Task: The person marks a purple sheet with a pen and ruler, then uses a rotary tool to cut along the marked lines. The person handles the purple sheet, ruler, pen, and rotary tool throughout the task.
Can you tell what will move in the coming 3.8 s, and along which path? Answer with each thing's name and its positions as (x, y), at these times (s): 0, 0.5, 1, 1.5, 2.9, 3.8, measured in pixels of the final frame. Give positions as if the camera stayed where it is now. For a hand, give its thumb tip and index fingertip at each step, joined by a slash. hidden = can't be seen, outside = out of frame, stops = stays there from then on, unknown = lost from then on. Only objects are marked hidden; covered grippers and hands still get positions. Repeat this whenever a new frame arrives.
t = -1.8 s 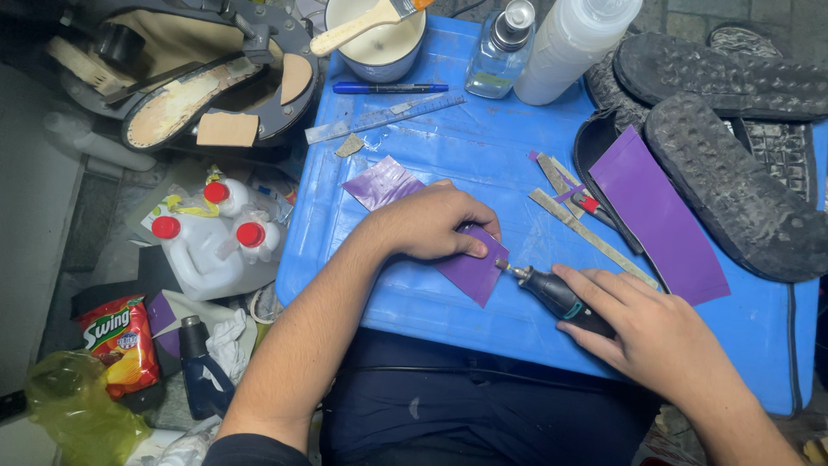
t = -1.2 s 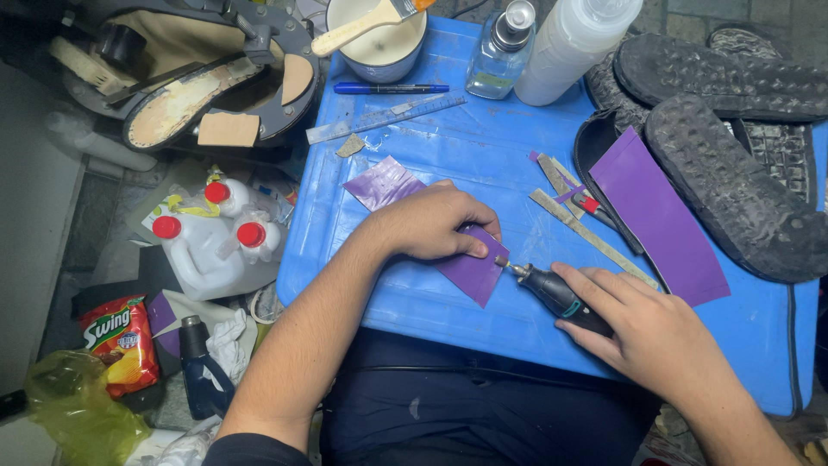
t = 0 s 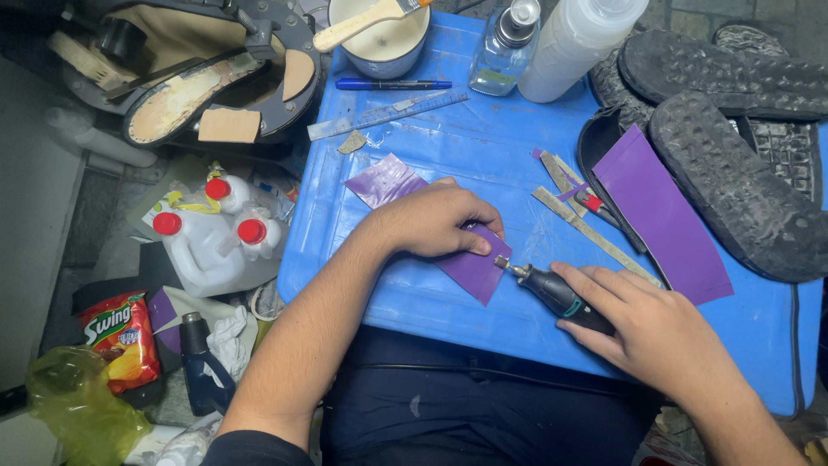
glossy purple sheet strip: (470, 268) (468, 269) (467, 269) (467, 269) (406, 195) (408, 195)
left hand: (490, 256)/(499, 241) (489, 257)/(500, 240) (489, 258)/(500, 241) (489, 257)/(500, 242) (517, 231)/(500, 234) (521, 231)/(498, 232)

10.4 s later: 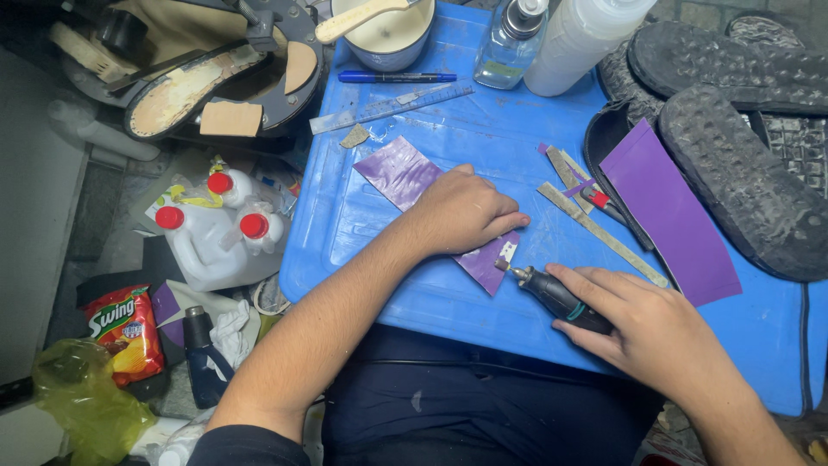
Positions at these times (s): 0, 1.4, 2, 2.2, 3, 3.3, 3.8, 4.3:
glossy purple sheet strip: (411, 186) (410, 187) (483, 235) (485, 237) (480, 245) stops
black and teal rotary tool: (569, 303) (565, 309) (613, 300) (600, 298) (572, 289) (570, 288) (569, 295) (567, 297)
left hand: (524, 226)/(501, 229) (526, 225)/(501, 228) (474, 280)/(517, 201) (470, 277)/(515, 212) (462, 280)/(513, 221) stops
right hand: (553, 328)/(549, 265) (553, 336)/(544, 271) (596, 327)/(597, 261) (583, 331)/(576, 259) (561, 319)/(541, 252) (558, 316)/(539, 250) (563, 322)/(538, 257) (559, 326)/(535, 259)

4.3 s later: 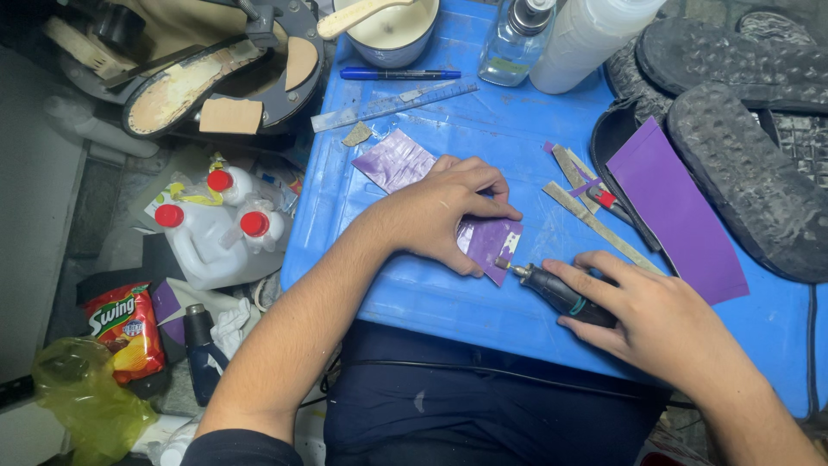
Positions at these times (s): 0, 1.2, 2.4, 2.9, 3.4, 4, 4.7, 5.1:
glossy purple sheet strip: (484, 242) (484, 241) (484, 241) (484, 241) (483, 242) (487, 241) (440, 174) (419, 199)
black and teal rotary tool: (571, 298) (570, 303) (569, 306) (566, 311) (581, 291) (590, 288) (659, 307) (656, 311)
left hand: (467, 278)/(516, 221) (467, 279)/(516, 221) (470, 280)/(517, 220) (472, 281)/(517, 218) (469, 280)/(516, 221) (469, 277)/(518, 214) (494, 210)/(491, 209) (497, 218)/(504, 195)
right hand: (562, 327)/(538, 259) (555, 330)/(541, 265) (556, 336)/(541, 271) (554, 339)/(537, 274) (565, 319)/(559, 254) (572, 316)/(569, 249) (672, 285)/(626, 235) (648, 301)/(624, 236)

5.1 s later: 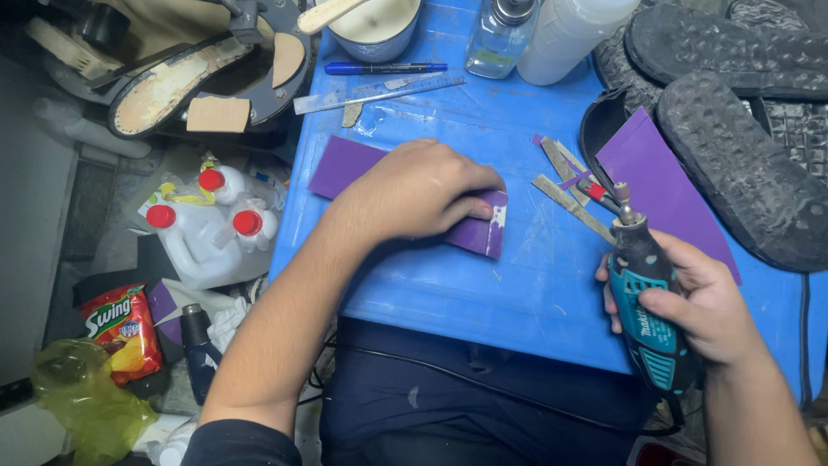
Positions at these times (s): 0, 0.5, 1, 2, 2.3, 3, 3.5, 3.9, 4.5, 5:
glossy purple sheet strip: (408, 197) (458, 245) (453, 248) (455, 246) (455, 246) (469, 232) stops
black and teal rotary tool: (648, 306) (586, 292) (563, 284) (555, 293) (556, 295) (574, 287) (562, 285) (559, 292) (559, 297) (557, 298)
left hand: (486, 215)/(494, 191) (490, 226)/(502, 214) (493, 230)/(499, 223) (494, 230)/(500, 220) (494, 230)/(502, 214) (456, 271)/(502, 209) (452, 277)/(501, 216) stops
right hand: (640, 296)/(616, 230) (565, 327)/(547, 251) (548, 317)/(524, 248) (538, 325)/(514, 259) (545, 327)/(521, 260) (558, 321)/(538, 251) (547, 319)/(523, 252) (546, 323)/(517, 257) (543, 329)/(516, 260) (541, 330)/(516, 262)

